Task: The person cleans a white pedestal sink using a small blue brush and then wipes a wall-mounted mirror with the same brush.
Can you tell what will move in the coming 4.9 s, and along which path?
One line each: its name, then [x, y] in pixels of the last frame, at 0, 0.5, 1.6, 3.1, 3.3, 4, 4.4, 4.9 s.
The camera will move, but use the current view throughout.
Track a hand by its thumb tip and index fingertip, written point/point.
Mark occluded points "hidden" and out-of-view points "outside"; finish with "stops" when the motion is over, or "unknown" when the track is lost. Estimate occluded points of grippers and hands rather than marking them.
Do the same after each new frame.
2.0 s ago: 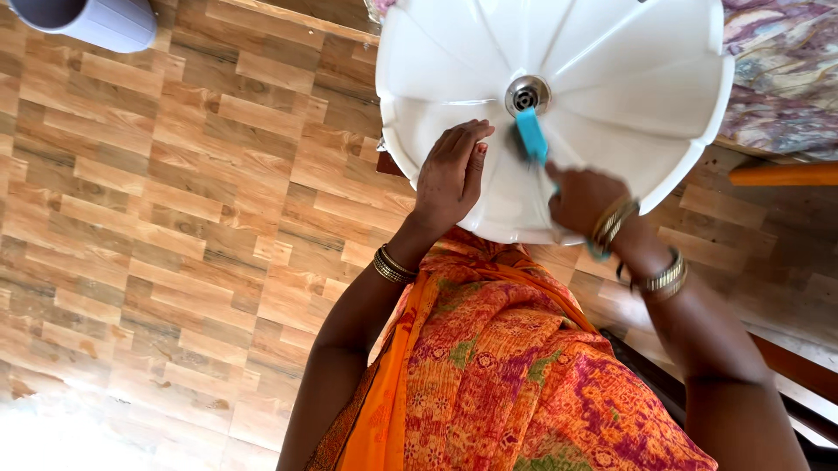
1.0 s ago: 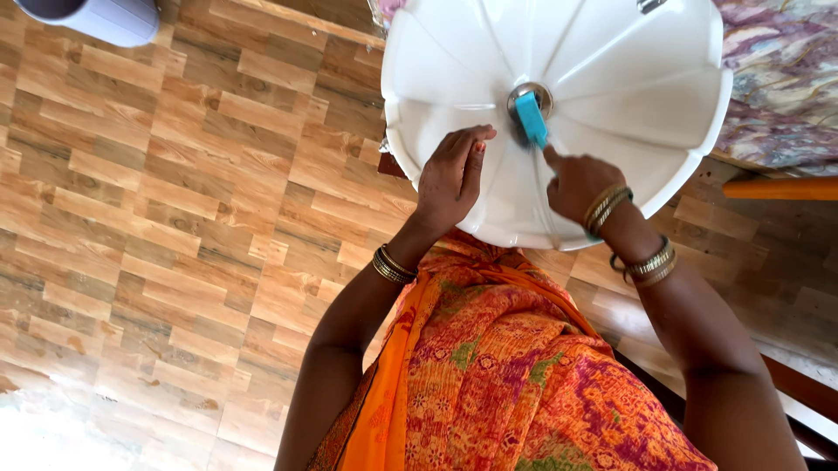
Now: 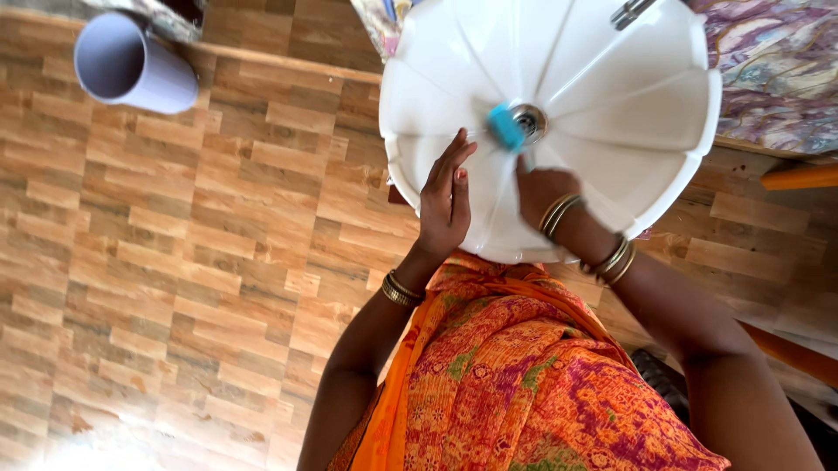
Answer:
small blue scrub brush: [513, 141] [458, 135] [487, 131] [515, 121] [531, 34] [544, 127] [567, 119] [558, 142]
left hand: [461, 171]/[472, 144] [461, 178]/[471, 147] [435, 195]/[428, 146] [435, 190]/[444, 151] [436, 189]/[446, 152] [434, 187]/[444, 152] stops
right hand: [527, 198]/[518, 157] [471, 198]/[474, 190] [502, 193]/[498, 144] [516, 179]/[524, 129] [523, 126]/[539, 68] [562, 181]/[556, 135] [573, 181]/[577, 133] [566, 199]/[565, 156]

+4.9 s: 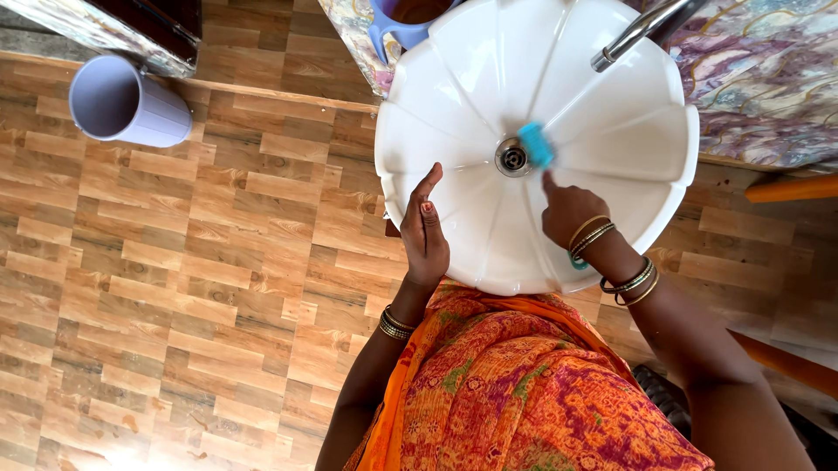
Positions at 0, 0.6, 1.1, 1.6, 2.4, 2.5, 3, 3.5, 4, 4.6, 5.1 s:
small blue scrub brush: [542, 158] [555, 170] [553, 180] [539, 182] [517, 163] [517, 175] [498, 231] [475, 223] [453, 164] [504, 159] [511, 160]
left hand: [426, 201]/[436, 168] [429, 200]/[436, 170] [464, 203]/[468, 182] [467, 203]/[469, 187] [482, 137]/[473, 103] [475, 138]/[468, 104] [463, 140]/[465, 102] [456, 141]/[463, 106] [441, 142]/[451, 109] [454, 149]/[463, 115] [457, 151]/[465, 119]
right hand: [553, 212]/[550, 171] [570, 220]/[567, 187] [567, 224]/[563, 198] [553, 221]/[550, 204] [529, 202]/[528, 176] [529, 223]/[526, 197] [499, 227]/[491, 196] [492, 246]/[479, 207] [474, 224]/[468, 183] [514, 210]/[511, 172] [528, 205]/[517, 166]

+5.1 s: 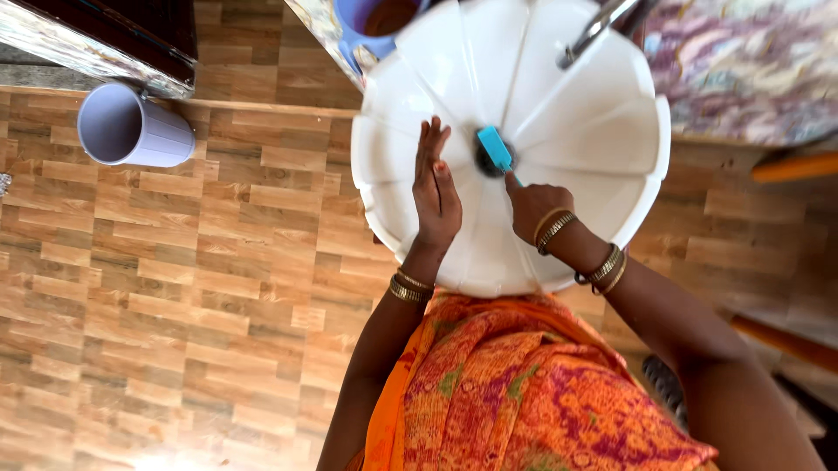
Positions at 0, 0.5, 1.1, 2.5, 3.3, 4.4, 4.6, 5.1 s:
small blue scrub brush: [503, 161] [501, 130] [572, 84] [547, 177] [506, 170] [494, 157] [486, 215] [463, 208]
left hand: [441, 160]/[448, 127] [442, 159]/[451, 125] [449, 158]/[457, 126] [461, 151]/[465, 121] [458, 149]/[460, 118] [446, 147]/[448, 116] [428, 141]/[431, 110] [429, 145]/[435, 116]
right hand: [523, 205]/[509, 166] [535, 180]/[516, 142] [583, 162]/[579, 111] [556, 215]/[555, 195] [521, 209]/[518, 189] [516, 191]/[509, 173] [517, 259]/[505, 232] [486, 254]/[472, 219]

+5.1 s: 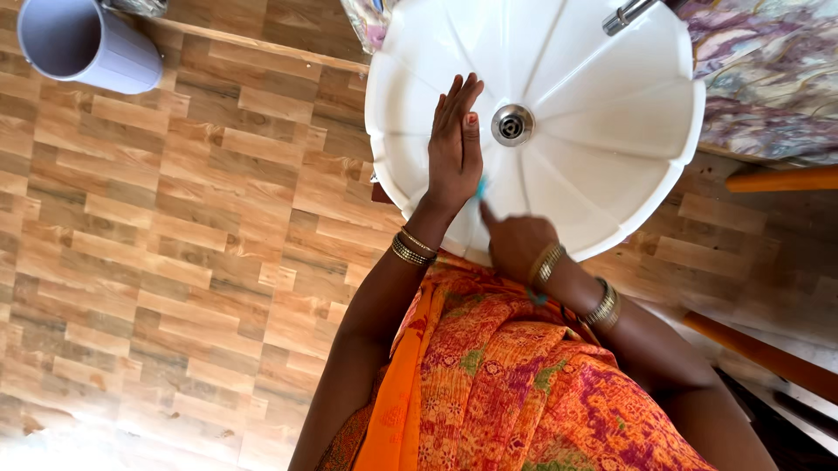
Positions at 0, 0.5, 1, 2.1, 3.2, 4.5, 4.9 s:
small blue scrub brush: [482, 191] [481, 150] [491, 141] [531, 141] [630, 108] [543, 146] [569, 170]
left hand: [471, 119]/[480, 87] [468, 121]/[480, 89] [469, 120]/[481, 90] [476, 129]/[488, 97] [483, 130]/[496, 100] [509, 136]/[512, 108] [505, 133]/[510, 105]
right hand: [502, 241]/[489, 203] [497, 212]/[490, 167] [498, 202]/[496, 162] [546, 172]/[543, 128] [621, 178]/[632, 124] [557, 189]/[552, 163] [582, 213]/[574, 190]

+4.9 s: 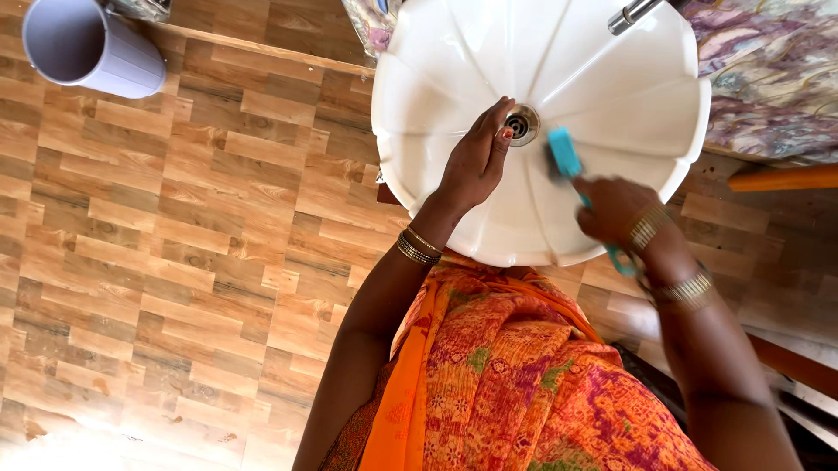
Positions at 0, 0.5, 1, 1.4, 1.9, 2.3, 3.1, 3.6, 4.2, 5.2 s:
small blue scrub brush: [571, 166] [553, 180] [539, 176] [517, 205] [504, 192] [573, 179] [541, 125] [541, 109] [550, 51] [472, 79]
left hand: [506, 131]/[510, 103] [504, 128]/[510, 101] [503, 125]/[509, 99] [490, 118]/[497, 94] [488, 119]/[496, 96] [486, 120]/[493, 96] [493, 123]/[500, 100] [490, 121]/[497, 98] [484, 124]/[491, 100] [476, 124]/[477, 87]
right hand: [584, 209]/[576, 186] [574, 222]/[563, 196] [557, 221]/[548, 198] [541, 247]/[530, 221] [529, 243]/[518, 208] [587, 232]/[581, 199] [560, 171]/[550, 133] [562, 162]/[553, 122] [553, 113]/[560, 65] [488, 149]/[484, 105]

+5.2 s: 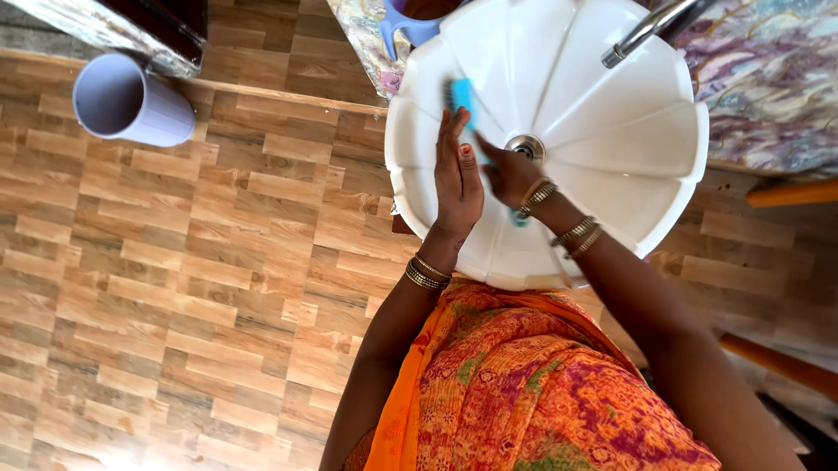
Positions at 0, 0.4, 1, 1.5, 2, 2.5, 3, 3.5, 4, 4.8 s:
small blue scrub brush: [466, 107] [475, 154] [472, 156] [494, 204] [511, 190] [519, 195] [529, 184] [531, 170] [534, 172] [571, 135]
left hand: [466, 145]/[466, 113] [465, 148]/[465, 116] [476, 159]/[487, 129] [474, 160]/[496, 131] [478, 180]/[511, 156] [486, 184]/[505, 164] [508, 192]/[524, 171] [510, 197]/[528, 177] [512, 193]/[528, 172] [504, 186]/[518, 169]
right hand: [485, 170]/[479, 130] [488, 215]/[488, 209] [495, 244]/[484, 206] [507, 252]/[496, 214] [517, 241]/[513, 207] [520, 238]/[524, 216] [532, 229]/[534, 201] [540, 220]/[538, 188] [543, 220]/[542, 189] [572, 186]/[577, 145]

